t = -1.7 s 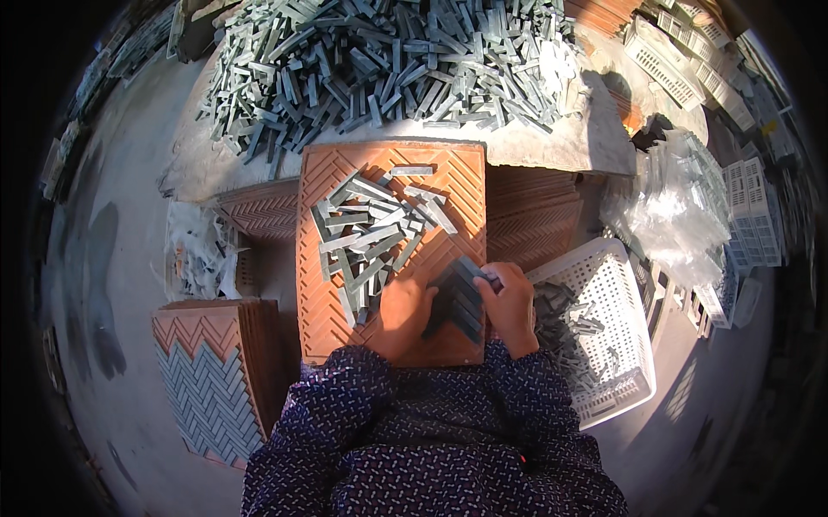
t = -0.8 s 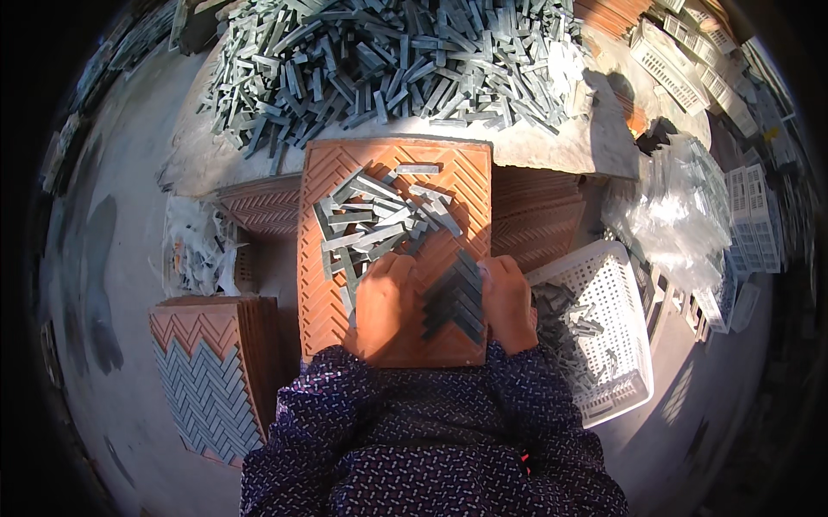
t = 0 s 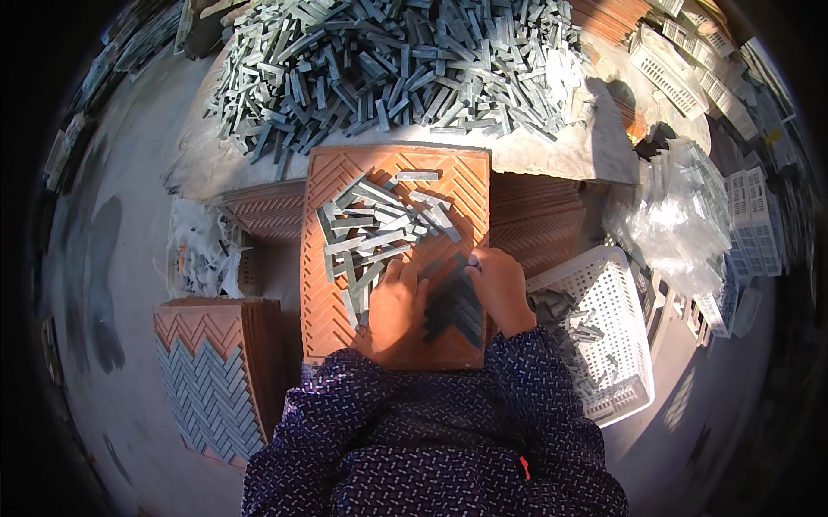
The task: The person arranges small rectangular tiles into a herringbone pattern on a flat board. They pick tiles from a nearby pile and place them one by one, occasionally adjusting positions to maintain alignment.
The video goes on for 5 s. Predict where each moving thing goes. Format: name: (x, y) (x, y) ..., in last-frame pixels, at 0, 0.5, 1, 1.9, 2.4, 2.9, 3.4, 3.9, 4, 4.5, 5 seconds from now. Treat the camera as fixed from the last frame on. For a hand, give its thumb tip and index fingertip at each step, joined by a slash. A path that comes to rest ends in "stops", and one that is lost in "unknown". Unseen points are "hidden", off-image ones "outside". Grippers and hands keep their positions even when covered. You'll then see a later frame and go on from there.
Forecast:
gray rectangular tile: (445, 224) (445, 224) (446, 223) (474, 258) hidden hidden hidden hidden hidden hidden hidden
gray rectangular tile: (430, 200) (430, 200) (430, 200) (430, 200) (430, 200) (430, 200) (430, 200) (444, 203) (461, 220) (473, 246) hidden
gray rectangular tile: hidden hidden hidden hidden (432, 219) (457, 256) hidden hidden hidden hidden hidden
left hand: (422, 283)/(417, 271) (433, 286)/(427, 271) (436, 282)/(428, 271) (434, 237)/(435, 213) (413, 248)/(416, 234) (429, 271)/(435, 257) (429, 269)/(428, 262) (429, 265)/(429, 259) (429, 262)/(429, 255) (419, 241)/(416, 215) (403, 248)/(403, 234)
right hand: (469, 271)/(474, 264) (469, 270)/(475, 261) (453, 238)/(457, 224) (486, 266)/(485, 258) (456, 240)/(461, 229) (456, 257)/(454, 254) (468, 222)/(466, 213) (458, 214)/(458, 203) (474, 228)/(474, 220) (483, 248)/(485, 246) (452, 231)/(457, 221)

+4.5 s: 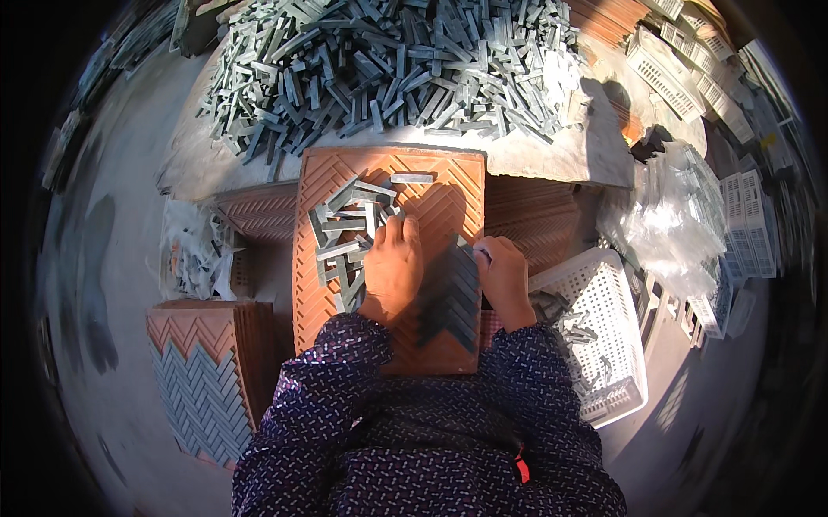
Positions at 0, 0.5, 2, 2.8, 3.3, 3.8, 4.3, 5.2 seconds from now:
pale gray rectangular tile: (413, 178) (413, 178) (413, 178) (413, 178) (413, 178) (413, 178) (418, 182) (437, 210)
gray rectangular tile: hidden hidden (401, 220) (468, 245) (467, 242) hidden hidden hidden
left hand: (414, 244)/(410, 218) (398, 251)/(397, 237) (415, 273)/(418, 263) (413, 277)/(417, 267) stops
right hand: (478, 252)/(479, 249) (447, 235)/(452, 224) (413, 235)/(414, 217) (479, 255)/(479, 246) (480, 247)/(481, 245) (470, 236)/(477, 235) (436, 190)/(438, 179) (445, 236)/(442, 231)

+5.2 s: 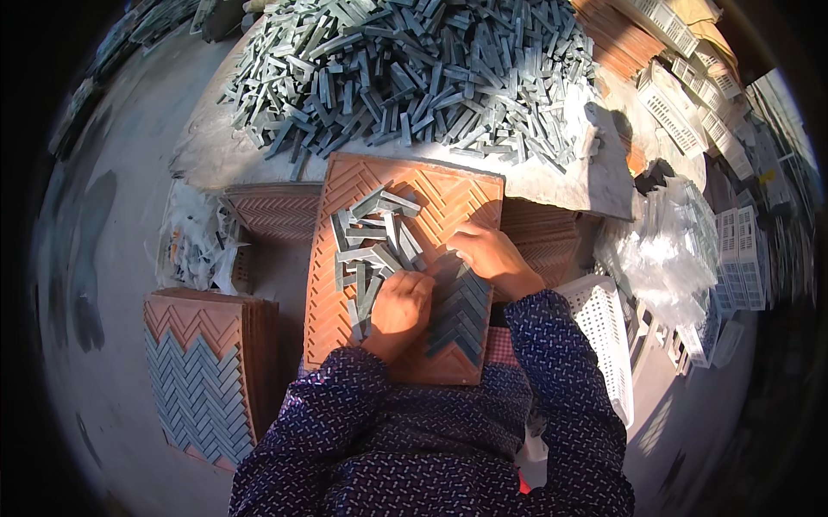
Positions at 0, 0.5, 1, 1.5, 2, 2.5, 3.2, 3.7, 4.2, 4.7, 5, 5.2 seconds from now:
pale gray rectangular tile: (457, 228) (468, 247) hidden hidden hidden hidden hidden hidden hidden hidden hidden hidden
gray rectangular tile: hidden hidden hidden (409, 239) (424, 219) (480, 240) hidden hidden hidden hidden hidden hidden
left hand: (427, 289)/(432, 284) (426, 291)/(431, 284) (426, 291)/(433, 284) (384, 298)/(388, 290) (421, 267)/(413, 252) (401, 258)/(404, 241) (430, 238)/(428, 235) (434, 254)/(435, 248) (435, 250)/(434, 242) (442, 243)/(440, 239) (429, 243)/(427, 240) (411, 271)/(411, 266)
right hand: (459, 253)/(457, 248) (463, 245)/(457, 235) (455, 252)/(453, 242) (412, 243)/(418, 232) (436, 231)/(435, 223) (489, 250)/(496, 242) (481, 243)/(484, 235) (486, 251)/(488, 243) (488, 248)/(488, 240) (482, 245)/(481, 235) (471, 245)/(473, 241) (464, 247)/(468, 243)

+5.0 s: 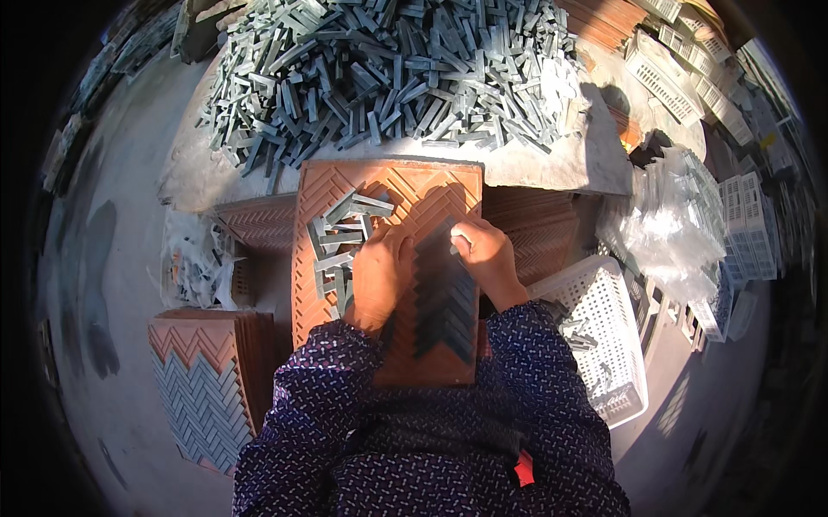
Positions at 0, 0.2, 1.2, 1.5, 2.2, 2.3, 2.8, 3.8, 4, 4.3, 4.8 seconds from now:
gray rectangular tile: hidden hidden hidden hidden hidden hidden hidden (375, 237) (375, 237) (375, 237) (405, 230)
left hand: (409, 241)/(407, 238) (393, 271)/(392, 266) (359, 268)/(371, 250) (358, 266)/(365, 252) (406, 235)/(411, 236) (407, 229)/(409, 227) (412, 233)/(415, 221) (319, 325)/(317, 315) (344, 331)/(340, 320) (387, 333)/(381, 315) (381, 333)/(376, 319)
right hand: (456, 238)/(457, 234) (448, 241)/(452, 236) (473, 238)/(471, 228) (480, 234)/(477, 222) (472, 224)/(479, 211) (476, 236)/(484, 222) (531, 301)/(537, 293) (440, 237)/(426, 219) (441, 243)/(425, 221) (401, 250)/(403, 233) (418, 237)/(417, 225)

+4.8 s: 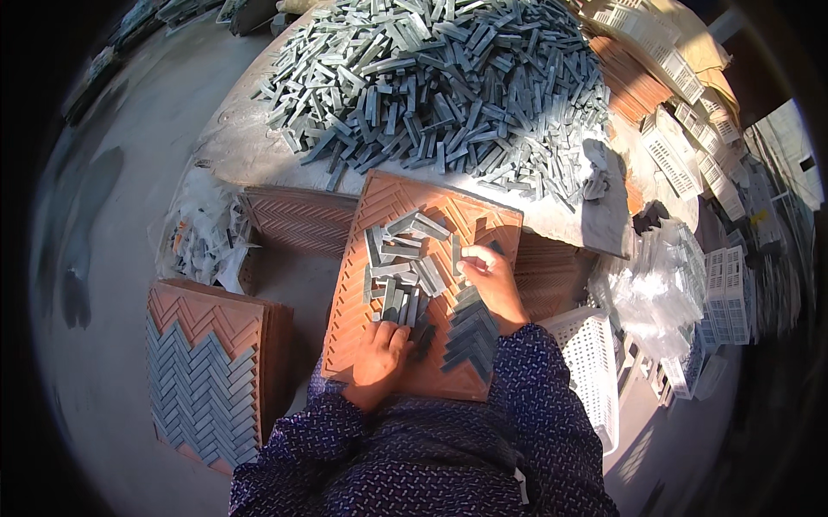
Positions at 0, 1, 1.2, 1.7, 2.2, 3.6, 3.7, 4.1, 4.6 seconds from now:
gray rectangular tile: hidden (417, 332) (414, 338) (417, 337) (430, 332) (463, 231) hidden hidden hidden
gray rectangular tile: (433, 274) (433, 274) (435, 272) (441, 266) (501, 244) hidden hidden hidden hidden
left hand: (408, 345)/(408, 331) (401, 347)/(402, 331) (398, 349)/(398, 336) (398, 342)/(394, 337) (417, 342)/(418, 337) (447, 247)/(451, 232) (448, 246)/(452, 233) (448, 238)/(447, 229) (467, 233)/(474, 219)
right hand: (458, 263)/(458, 253) (463, 256)/(463, 242) (439, 283)/(445, 265) (449, 270)/(457, 258) (502, 253)/(504, 244) (521, 349)/(525, 342) stops

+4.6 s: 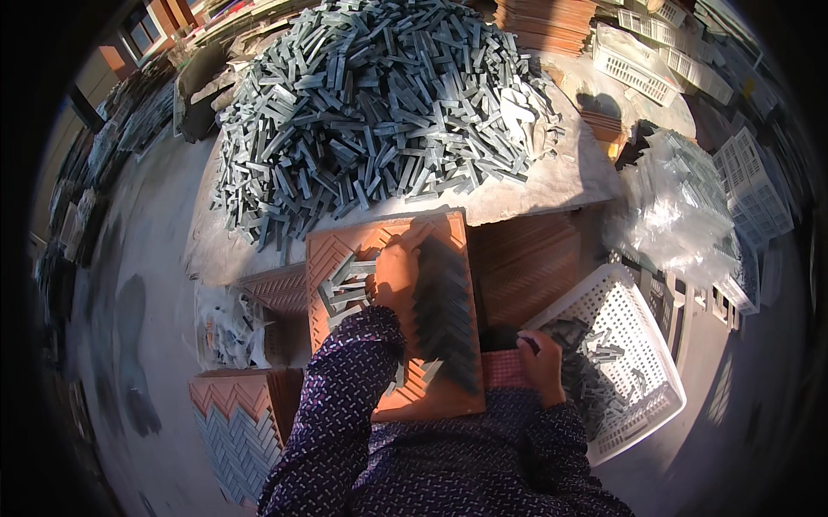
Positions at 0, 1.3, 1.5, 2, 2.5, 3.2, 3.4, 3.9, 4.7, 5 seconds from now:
dark gray tile piece: hidden (374, 393) (293, 352) hidden hidden hidden hidden hidden hidden hidden
gray rectangular tile: hidden (397, 369) (397, 369) (397, 369) (400, 373) (389, 385) stops
gray rectangular tile: hidden (412, 383) (416, 381) (437, 370) (425, 384) stops
left hand: (419, 251)/(422, 235) (370, 396)/(368, 392) (285, 356)/(279, 352) (358, 395)/(354, 388) (398, 387)/(390, 375) (386, 400)/(379, 393) (385, 398)/(380, 390) (384, 394)/(382, 389) (375, 368)/(365, 343) (359, 351)/(354, 329)
right hand: (519, 341)/(522, 333) (424, 379)/(411, 371) (424, 378)/(411, 371) (435, 382)/(440, 366) (422, 392)/(424, 379) (412, 387)/(413, 370) (403, 385)/(398, 372) (409, 367)/(406, 358) (396, 351)/(391, 331) (382, 339)/(372, 322)

